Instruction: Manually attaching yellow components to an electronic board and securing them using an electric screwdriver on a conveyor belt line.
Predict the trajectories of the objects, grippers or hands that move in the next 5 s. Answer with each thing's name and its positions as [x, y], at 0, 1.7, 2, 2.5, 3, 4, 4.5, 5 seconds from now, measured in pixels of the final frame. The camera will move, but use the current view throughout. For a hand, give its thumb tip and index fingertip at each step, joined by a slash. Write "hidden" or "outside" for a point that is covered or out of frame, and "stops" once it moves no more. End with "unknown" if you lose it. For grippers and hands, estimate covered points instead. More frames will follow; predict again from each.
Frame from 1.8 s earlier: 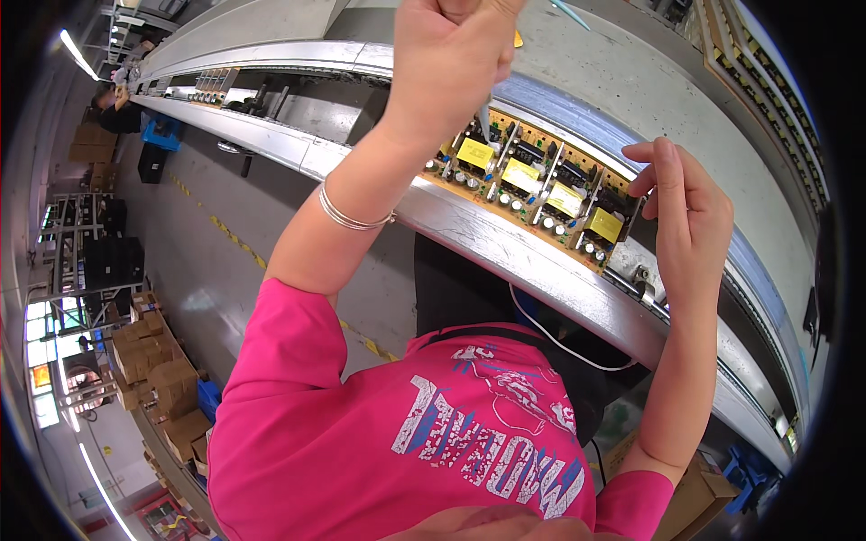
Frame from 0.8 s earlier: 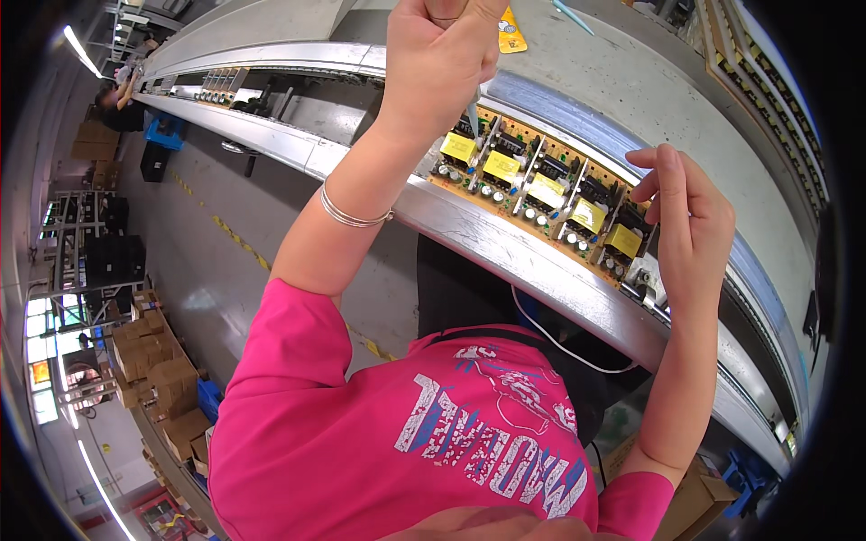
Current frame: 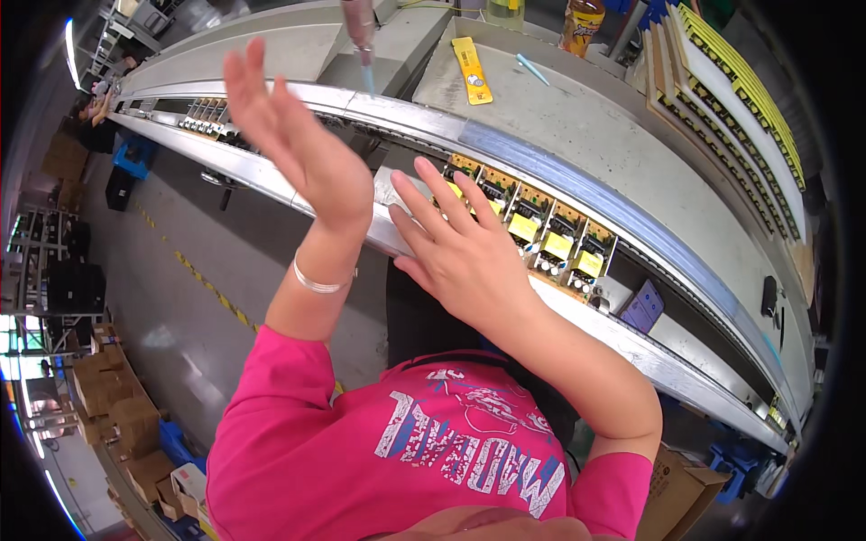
circuit board panel: [525, 227] hidden hidden hidden hidden [773, 391] stops
circuit board panel: [207, 116] [207, 116] [213, 112] [222, 114] [283, 131] [552, 252] [584, 263] [584, 263]
white foam tray of yellow transformers: [741, 108] [741, 108] [741, 108] [741, 108] [741, 108] [741, 108] [763, 137] [767, 139]
left hand: [281, 97]/[241, 55] [197, 155]/[173, 151] [167, 130]/[153, 147] [160, 122]/[156, 135] [186, 139]/[195, 138] [461, 214]/[473, 195] [702, 91]/[679, 84] [697, 61]/[683, 72]
right hand: [405, 260]/[408, 220] [729, 373]/[733, 354] [676, 359]/[670, 336] [686, 346]/[676, 334] [675, 371]/[669, 353] [739, 281]/[756, 261] [797, 226]/[794, 231] [800, 246]/[793, 250]

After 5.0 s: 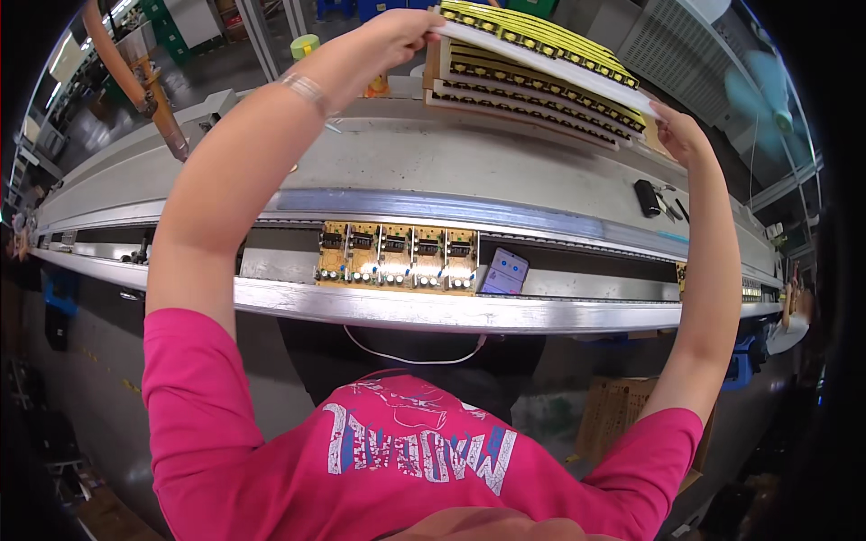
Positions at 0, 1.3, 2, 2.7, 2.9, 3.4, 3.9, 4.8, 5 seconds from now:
white foam tray of yellow transformers: [544, 49] [422, 66] stops
yellow transformer: hidden [474, 206] [467, 248] [492, 258] stops
yellow transformer: hidden [475, 108] [440, 248] [461, 256] stops
yellow transformer: hidden hidden hidden hidden hidden [518, 45] [419, 241] [428, 243] [430, 241]
yellow transformer: hidden hidden hidden hidden hidden hidden [396, 211] [404, 248] [414, 246]
left hand: [433, 32]/[429, 50] [461, 126]/[461, 109] [438, 258]/[438, 243] [462, 220]/[460, 212] [445, 68]/[439, 43] [399, 32]/[396, 17] [396, 217]/[400, 200] [403, 256]/[399, 247] [408, 253]/[403, 247]
right hand: [652, 120]/[648, 129] [488, 220]/[485, 194] [482, 264]/[476, 247] [524, 209]/[513, 186] [539, 77]/[537, 57] [515, 63]/[514, 38] [438, 259]/[435, 236] [447, 260]/[442, 245] [458, 253]/[452, 235]

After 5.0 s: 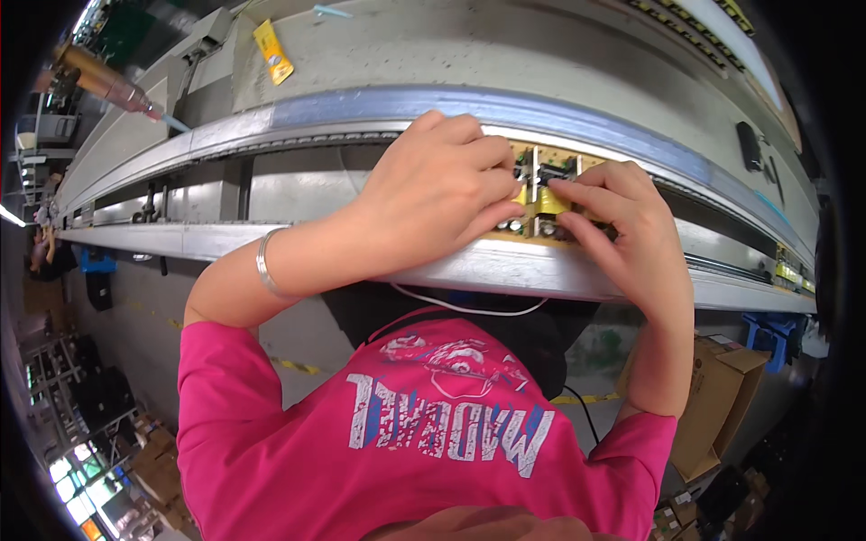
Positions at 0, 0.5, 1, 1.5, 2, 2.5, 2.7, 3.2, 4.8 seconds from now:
glue dispenser with blue nozzle: [106, 81] [106, 81] [106, 81] [106, 81] [106, 81] [106, 81] [179, 130] [280, 89] [282, 116]
circuit board panel: [548, 192] [548, 192] [548, 192] [548, 192] [548, 192] [608, 199] [604, 202] [361, 188] [269, 214]
yellow transformer: [552, 200] [559, 227] stops
yellow transformer: [518, 196] [512, 221] stops
yellow transformer: hidden hidden hidden [520, 194] [523, 190] [546, 189] stops
left hand: [505, 200]/[497, 191] [490, 134]/[489, 132] [457, 110]/[466, 113] [441, 105]/[452, 110] [459, 116]/[455, 118] [41, 174]/[47, 138] [76, 102]/[113, 74] [195, 46]/[214, 33] [213, 55]/[228, 57]

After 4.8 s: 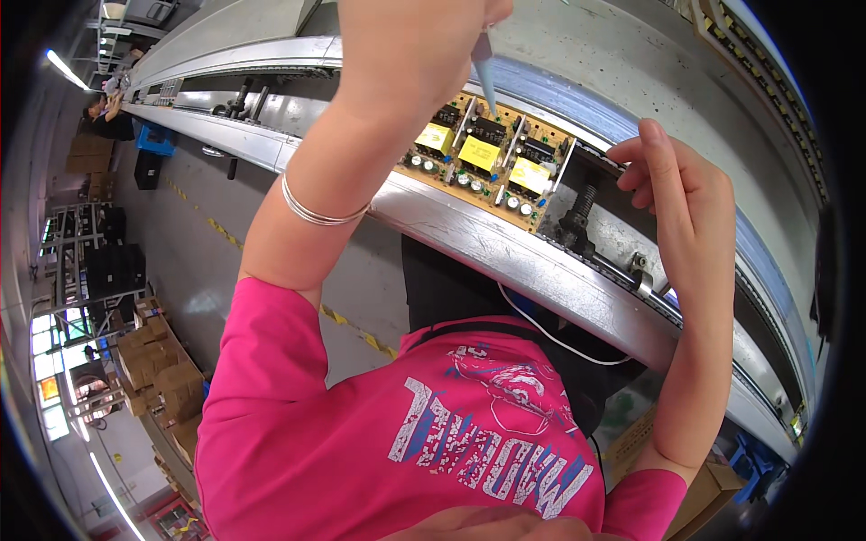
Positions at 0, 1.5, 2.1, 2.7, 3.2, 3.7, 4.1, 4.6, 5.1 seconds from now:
glue dispenser with blue nozzle: [482, 61] [483, 110] [497, 117] [464, 103] [476, 106] [416, 45] [449, 97] [459, 96] hidden
left hand: outside outside [505, 2]/[493, 11] outside outside outside outside outside outside
right hand: [641, 124]/[616, 169] [658, 122]/[636, 162] [663, 119]/[641, 159] [669, 124]/[646, 162] [673, 122]/[650, 158] [681, 129]/[654, 164] [680, 125]/[653, 159] [681, 125]/[657, 158] [697, 209]/[667, 212]

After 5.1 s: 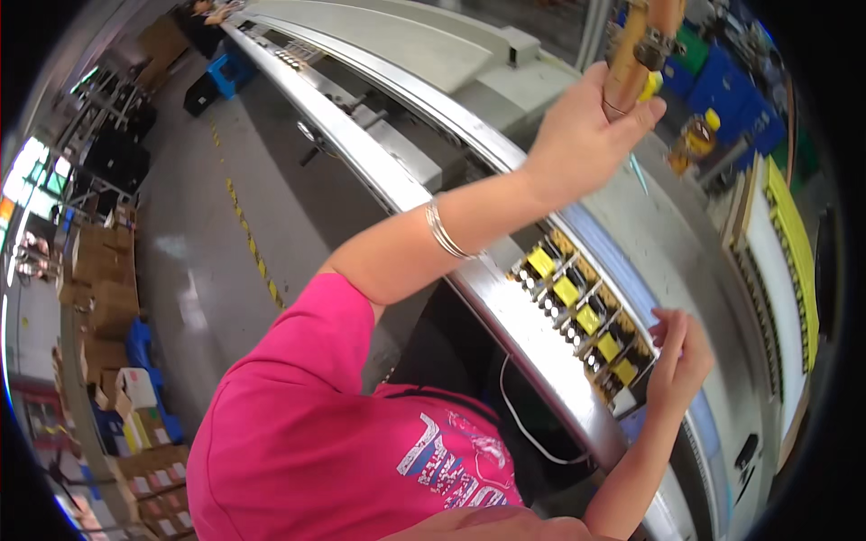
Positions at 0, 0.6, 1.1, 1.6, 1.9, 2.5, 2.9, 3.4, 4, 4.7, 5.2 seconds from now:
glue dispenser with blue nozzle: [626, 70] [536, 32] stops
circuit board panel: [585, 318] [586, 329] [599, 354] [673, 419] [702, 469] hidden hidden hidden hidden hidden hidden
circuit board panel: [298, 55] [298, 55] [298, 55] [298, 55] [298, 55] [298, 55] [295, 59] [297, 60] [299, 63] [305, 63] [344, 92]
left hand: [647, 116]/[635, 98] [609, 158]/[586, 63] [618, 217]/[634, 129] [636, 257]/[662, 193] [657, 267]/[697, 227] [404, 119]/[384, 83] [317, 88]/[294, 77] [314, 85]/[292, 74] [308, 86]/[278, 76] [310, 84]/[295, 78] [363, 113]/[345, 122]
right hand: [671, 313]/[653, 317] [465, 322]/[479, 276] [487, 325]/[512, 306] [620, 414]/[629, 407] [672, 472]/[675, 467] [694, 511]/[709, 502] [669, 450]/[678, 438] [670, 454]/[667, 441] [686, 448]/[670, 445] [675, 443]/[669, 441] [667, 467]/[663, 454]

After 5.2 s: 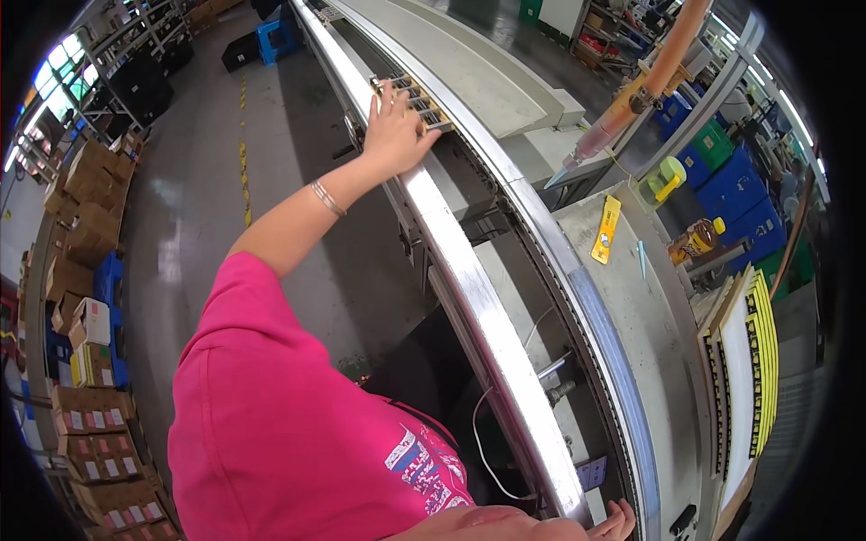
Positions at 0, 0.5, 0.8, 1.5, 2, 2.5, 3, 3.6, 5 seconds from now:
circuit board panel: [413, 105] [471, 188] [505, 253] [545, 348] stops
yellow transformer: hidden hidden hidden hidden [749, 434] [716, 423] [587, 413] [591, 416] [591, 427]
yellow transformer: hidden hidden hidden hidden [740, 316] [677, 356] [592, 392] [577, 395] [578, 405]
left hand: [436, 133]/[414, 134] [507, 260]/[486, 245] [541, 345]/[527, 321] [605, 451]/[620, 422] [740, 332]/[745, 319] [733, 314]/[734, 304] [600, 395]/[613, 387] [585, 396]/[596, 390] [736, 323]/[731, 320]
right hand: [619, 513]/[616, 502] [615, 509]/[610, 499] [618, 508]/[608, 501] [635, 496]/[638, 483] [744, 439]/[757, 432] [709, 433]/[723, 423] [596, 423]/[607, 411] [600, 426]/[609, 416] [749, 430]/[756, 430]

